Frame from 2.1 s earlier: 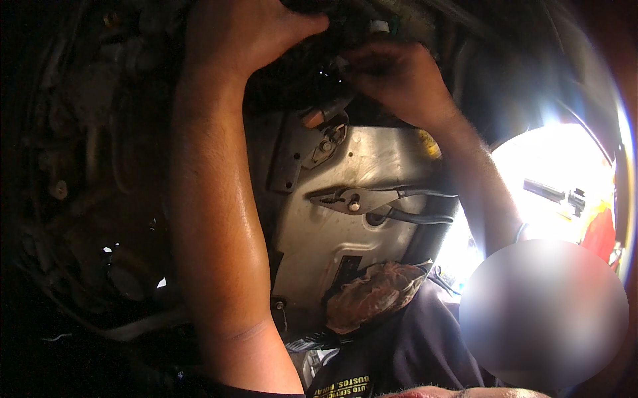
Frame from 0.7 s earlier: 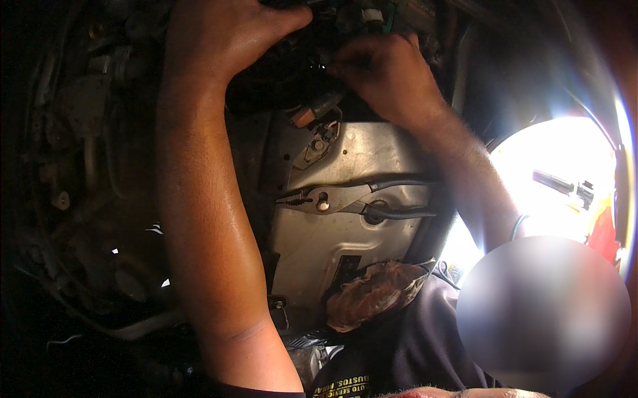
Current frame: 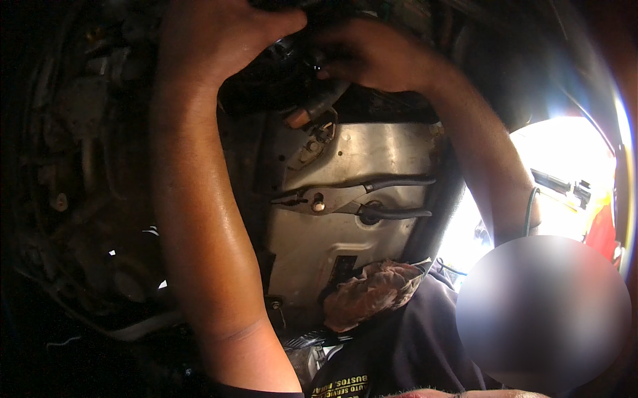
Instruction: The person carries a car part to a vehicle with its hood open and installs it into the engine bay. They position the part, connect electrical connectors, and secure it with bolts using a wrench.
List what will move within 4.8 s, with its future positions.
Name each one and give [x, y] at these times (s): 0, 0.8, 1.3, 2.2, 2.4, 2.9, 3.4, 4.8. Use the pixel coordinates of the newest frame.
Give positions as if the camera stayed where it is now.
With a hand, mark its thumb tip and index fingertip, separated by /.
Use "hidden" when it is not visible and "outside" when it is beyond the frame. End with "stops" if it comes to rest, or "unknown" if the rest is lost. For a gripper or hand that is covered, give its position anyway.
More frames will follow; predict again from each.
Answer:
black cylindrical fuel filter assembly: [287, 55] [290, 52] [282, 43] [281, 33] [278, 36] [280, 50] [284, 58] [281, 81]
left hand: [287, 14]/outside [301, 21]/outside outside [188, 74]/[174, 60] [183, 78]/[172, 62] [176, 82]/[166, 66] [181, 83]/[171, 65] [183, 81]/[175, 64]
right hand: [322, 72]/[313, 55] [298, 67]/outside [313, 74]/outside [279, 60]/outside [277, 60]/[251, 2] [287, 78]/[273, 25] [297, 93]/[280, 34] [298, 99]/[283, 45]

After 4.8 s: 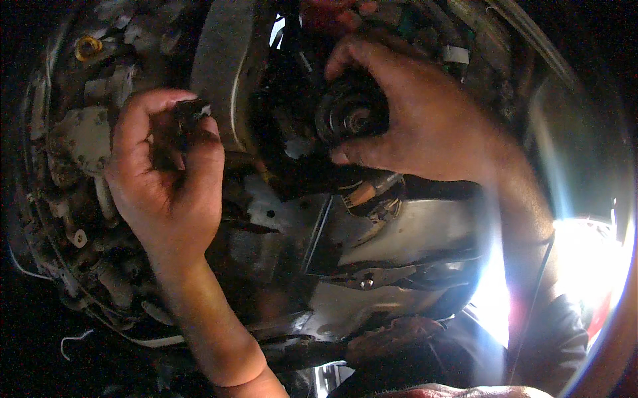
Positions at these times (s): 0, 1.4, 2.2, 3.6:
black cylindrical fuel filter assembly: [334, 121] [364, 82] [360, 88] [341, 115]
small black electrical connector: [192, 110] [191, 111] [188, 115] [200, 96]
left hand: [202, 122]/[187, 101] [201, 122]/[186, 100] [200, 126]/[183, 104] [215, 106]/[197, 85]
right hand: [353, 144]/[339, 73] [365, 137]/[357, 34] [364, 138]/[351, 54] [376, 135]/[369, 80]

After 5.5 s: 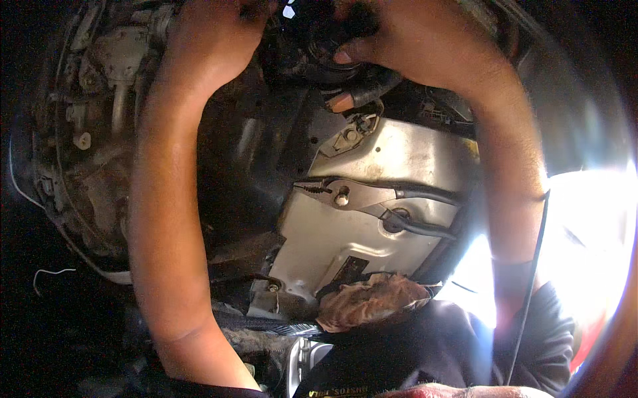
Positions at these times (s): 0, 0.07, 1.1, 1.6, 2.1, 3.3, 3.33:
black cylindrical fuel filter assembly: [321, 42] [321, 40] [309, 43] [313, 46] [318, 45] [307, 51] [307, 52]
small black electrical connector: [261, 10] [261, 8] [254, 20] [257, 27] [262, 24] [230, 27] [231, 27]
left hand: [256, 8]/[244, 6] [258, 6]/[247, 2] [245, 25]/[246, 11] [244, 30]/[251, 13] [250, 28]/[260, 12] [245, 25]/[240, 22] [247, 24]/[241, 22]
right hand: [353, 57]/[349, 19] [357, 58]/[354, 18] [340, 48]/[338, 7] [344, 55]/[340, 15] [349, 57]/[346, 16] [335, 80]/[336, 17] [336, 79]/[336, 18]

